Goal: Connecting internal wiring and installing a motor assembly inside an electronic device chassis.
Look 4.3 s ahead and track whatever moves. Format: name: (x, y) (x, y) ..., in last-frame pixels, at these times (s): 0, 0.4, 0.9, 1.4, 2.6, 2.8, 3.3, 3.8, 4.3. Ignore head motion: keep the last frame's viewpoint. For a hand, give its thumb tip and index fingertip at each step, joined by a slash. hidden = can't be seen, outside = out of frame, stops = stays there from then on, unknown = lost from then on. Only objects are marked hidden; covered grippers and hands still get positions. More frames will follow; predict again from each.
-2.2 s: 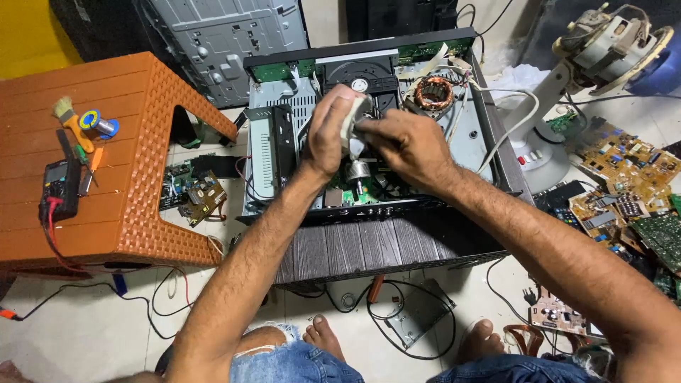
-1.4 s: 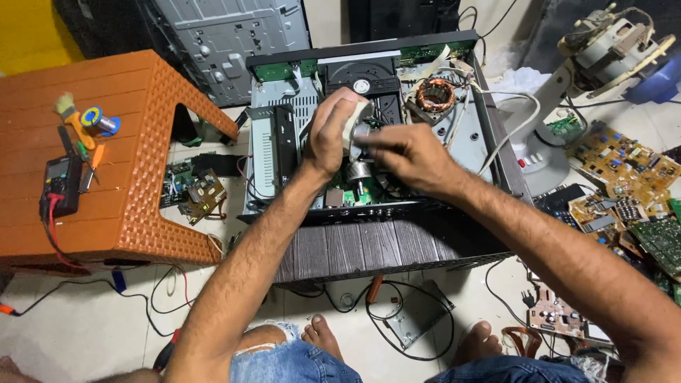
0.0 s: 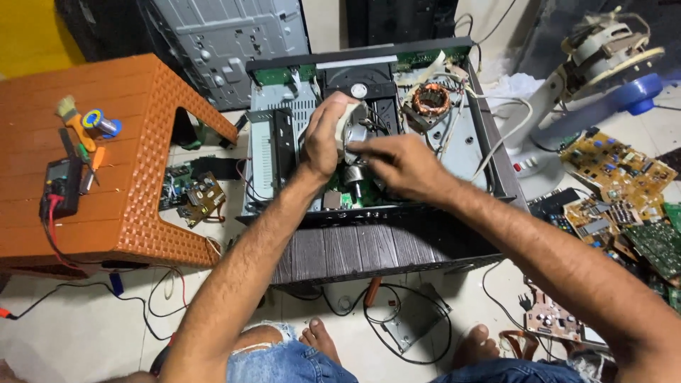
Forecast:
small dark sandpaper piece: (352, 149) (356, 154) (364, 150) (368, 127) (362, 140) (361, 141) (361, 144) (363, 137) (366, 132)
left hand: (342, 100)/(363, 108) (350, 107)/(368, 110) (344, 103)/(364, 108) (345, 99)/(366, 96) (344, 101)/(366, 99) (349, 104)/(368, 101) (354, 109)/(372, 107) (349, 109)/(367, 108) (348, 105)/(369, 100)
right hand: (371, 159)/(354, 155) (370, 165)/(355, 164) (378, 147)/(364, 145) (389, 149)/(372, 113) (371, 144)/(361, 140) (371, 146)/(363, 142) (374, 148)/(368, 147) (369, 139)/(365, 141) (376, 138)/(379, 127)

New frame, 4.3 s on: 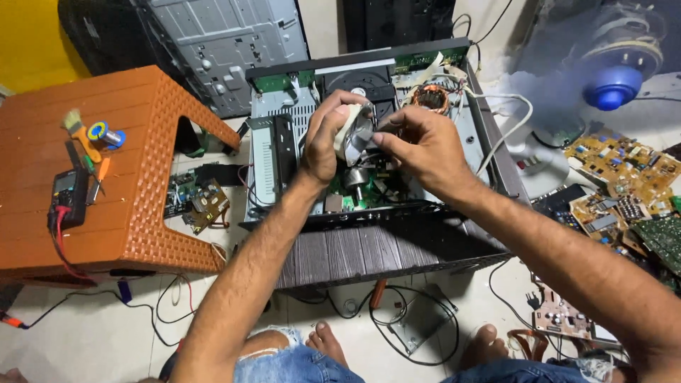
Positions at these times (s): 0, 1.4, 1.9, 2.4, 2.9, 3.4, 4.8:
small dark sandpaper piece: (365, 135) (334, 154) (346, 150) (352, 137) (349, 153) (352, 162) (350, 152)
left hand: (345, 109)/(367, 103) (334, 117)/(365, 104) (338, 117)/(366, 108) (337, 118)/(364, 108) (340, 119)/(368, 113) (349, 121)/(377, 117) (348, 124)/(375, 119)
right hand: (375, 141)/(378, 130) (351, 181)/(333, 157) (369, 183)/(344, 149) (387, 151)/(357, 128) (384, 175)/(354, 149) (364, 171)/(355, 171) (354, 170)/(359, 165)

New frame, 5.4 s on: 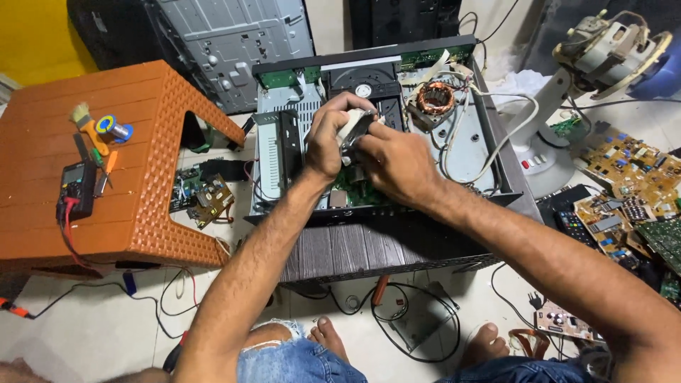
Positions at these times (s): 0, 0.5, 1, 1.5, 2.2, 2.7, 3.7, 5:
small dark sandpaper piece: (360, 136) (365, 122) (361, 122) (363, 121) (363, 123) (362, 122) (348, 146) (345, 153)
left hand: (351, 119)/(376, 111) (350, 119)/(377, 113) (346, 118)/(373, 110) (349, 118)/(374, 111) (342, 117)/(367, 110) (349, 117)/(375, 109) (336, 113)/(365, 104) (321, 96)/(366, 100)
right hand: (361, 154)/(367, 155) (370, 142)/(374, 144) (369, 142)/(370, 144) (366, 137)/(370, 149) (372, 135)/(370, 133) (367, 139)/(364, 144) (355, 159)/(349, 154) (362, 189)/(343, 159)

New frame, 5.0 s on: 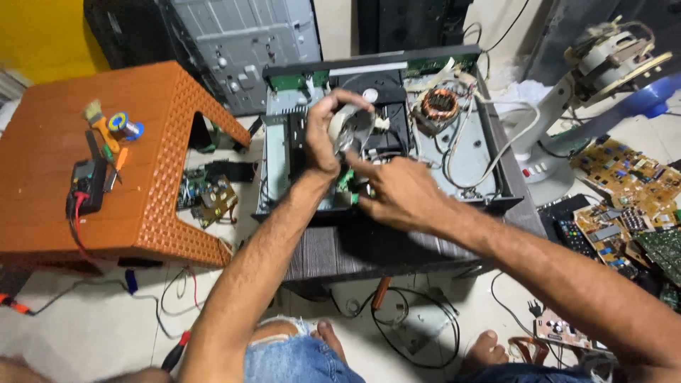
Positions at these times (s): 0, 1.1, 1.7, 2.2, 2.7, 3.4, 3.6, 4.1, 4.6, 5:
small dark sandpaper piece: (349, 154) (349, 156) (349, 155) (382, 131) (344, 153) (348, 156) (349, 158) (349, 157) (350, 159) (356, 148)
right hand: (365, 190)/(347, 161) (358, 168)/(354, 160) (356, 164)/(352, 162) (388, 145)/(383, 136) (365, 171)/(354, 158) (362, 177)/(356, 163) (358, 176)/(351, 160) (358, 177)/(352, 165) (362, 191)/(355, 170) (381, 161)/(365, 151)

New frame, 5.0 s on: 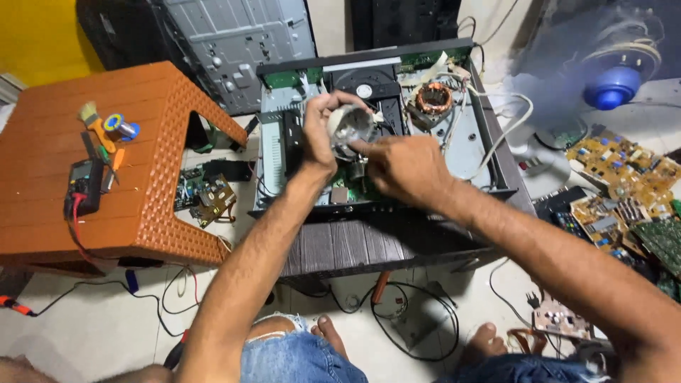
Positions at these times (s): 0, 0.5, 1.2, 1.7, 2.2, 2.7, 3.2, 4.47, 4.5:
small dark sandpaper piece: (352, 144) (351, 159) (378, 130) (355, 134) (353, 138) (349, 153) (378, 137) (342, 160) (342, 158)
left hand: (323, 95)/(363, 104) (321, 94)/(362, 102) (328, 95)/(367, 99) (335, 99)/(371, 104) (330, 97)/(370, 101) (329, 101)/(369, 108) (325, 92)/(367, 100) (337, 103)/(375, 112) (335, 102)/(374, 112)
right hand: (377, 157)/(362, 147) (359, 167)/(361, 169) (385, 142)/(383, 135) (364, 142)/(363, 140) (366, 146)/(362, 146) (354, 164)/(352, 165) (380, 154)/(389, 162) (351, 171)/(343, 168) (351, 171)/(342, 168)

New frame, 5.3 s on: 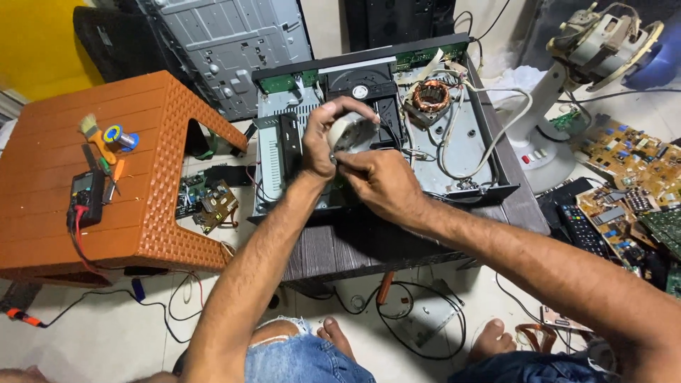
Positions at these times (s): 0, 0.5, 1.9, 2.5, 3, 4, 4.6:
round metal motor end cover: (352, 136) (345, 131) stops
small dark sandpaper piece: (337, 156) (354, 140) (331, 149) (348, 148) (360, 154) (350, 145) hidden
left hand: (332, 104)/(374, 112) (323, 95)/(365, 95) (315, 87)/(352, 96) (312, 88)/(350, 94) (317, 91)/(356, 93) (336, 99)/(362, 99) (344, 108)/(366, 108)
right hand: (346, 171)/(336, 162) (366, 153)/(353, 142) (345, 163)/(341, 170) (365, 159)/(354, 158) (372, 163)/(359, 147) (352, 150)/(353, 145) (346, 154)/(348, 155)

